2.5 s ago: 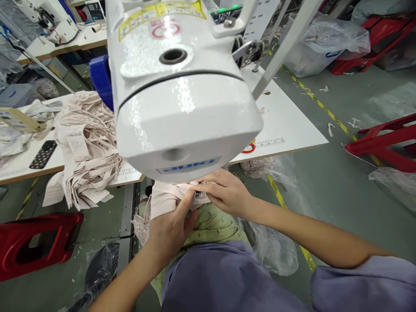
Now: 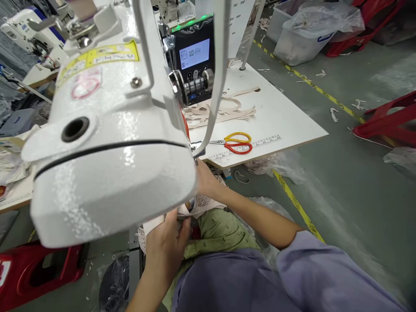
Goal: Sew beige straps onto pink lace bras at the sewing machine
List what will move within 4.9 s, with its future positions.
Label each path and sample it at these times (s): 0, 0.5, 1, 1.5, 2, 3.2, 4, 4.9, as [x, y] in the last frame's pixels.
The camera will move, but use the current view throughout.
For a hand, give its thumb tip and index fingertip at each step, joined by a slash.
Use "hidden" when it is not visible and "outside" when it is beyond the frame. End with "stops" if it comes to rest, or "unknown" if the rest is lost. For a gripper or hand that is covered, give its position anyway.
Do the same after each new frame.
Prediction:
pink lace bra with beige straps: [183, 212] [184, 218] [215, 241] [193, 231] [192, 233] [193, 228] [182, 230] [178, 236]
scissors with red and yellow handles: [234, 143] [234, 143] [234, 143] [234, 143] [234, 143] [234, 143] [236, 159] [215, 246]
left hand: [184, 219]/[178, 199] [209, 240]/[188, 219] [200, 261]/[206, 243] [191, 226]/[198, 240] [193, 232]/[199, 250] [190, 230]/[197, 244] [180, 225]/[187, 231] [179, 228]/[187, 245]
right hand: [177, 173]/[175, 168] [199, 216]/[197, 205] [209, 233]/[208, 240] [201, 225]/[193, 219] [200, 232]/[199, 228] [200, 227]/[197, 223] [236, 154]/[230, 147] [225, 249]/[214, 234]

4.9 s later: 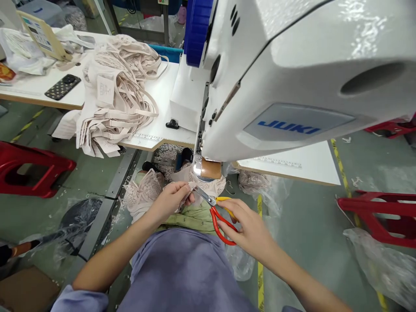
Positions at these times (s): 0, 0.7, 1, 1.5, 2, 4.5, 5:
pink lace bra with beige straps: [190, 191] [184, 190] [182, 190] [183, 191] [191, 202] [191, 175] [201, 173]
scissors with red and yellow handles: [218, 212] [214, 214] [206, 209] [221, 213] [269, 136] stops
left hand: [194, 184]/[194, 201] [186, 184]/[187, 194] [186, 185]/[185, 198] [183, 183]/[182, 195] [195, 195]/[194, 206] [204, 189]/[204, 164] [200, 188]/[200, 166]
right hand: [221, 219]/[216, 205] [218, 226]/[212, 208] [208, 218]/[202, 201] [222, 214]/[215, 202] [210, 199]/[203, 188] unknown

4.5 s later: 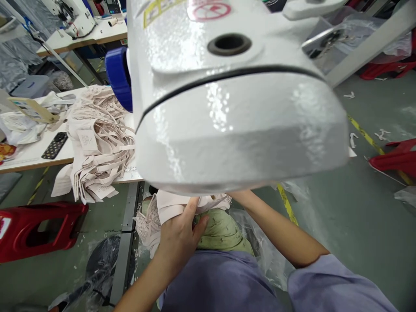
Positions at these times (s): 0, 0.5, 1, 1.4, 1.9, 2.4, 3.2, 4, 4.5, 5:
pink lace bra with beige straps: [185, 204] [192, 202] [192, 199] [192, 196] [202, 208] [224, 239] [179, 265] [208, 204] [151, 233] [148, 232]
pink lace bra with beige straps: hidden hidden hidden hidden hidden hidden [203, 194] [203, 194] [203, 194] [231, 254]
left hand: [203, 216]/[195, 188] [197, 217]/[191, 192] [199, 213]/[194, 187] [204, 212]/[187, 183] [218, 231]/[202, 203] [210, 258]/[219, 235] [185, 267]/[178, 252] [176, 209]/[180, 196] [144, 236]/[143, 235] [210, 230]/[209, 235]

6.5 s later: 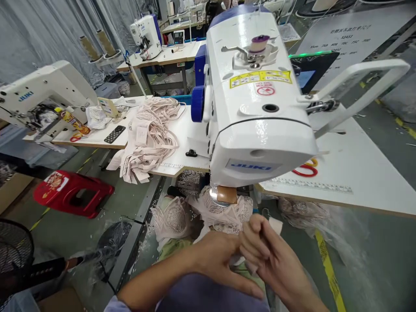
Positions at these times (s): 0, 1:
pink lace bra with beige straps: [234, 243] [227, 220]
left hand: [265, 294]/[257, 261] [220, 199]/[225, 192]
right hand: [259, 218]/[255, 235] [244, 182]/[244, 182]

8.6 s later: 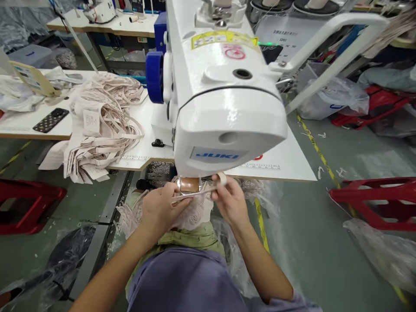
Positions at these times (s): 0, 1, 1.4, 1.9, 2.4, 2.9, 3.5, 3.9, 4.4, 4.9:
pink lace bra with beige straps: [194, 210] [204, 244] [184, 214] [187, 220] [192, 225] [184, 237] [188, 243] [184, 233] [192, 226] [194, 227]
left hand: [188, 196]/[175, 196] [184, 242]/[177, 246] [146, 197]/[149, 196] [189, 221]/[190, 211] [186, 216]/[190, 216] [184, 223]/[190, 224] [181, 225]/[179, 231] [186, 213]/[187, 216] [185, 211]/[188, 212] [190, 216]/[196, 217]

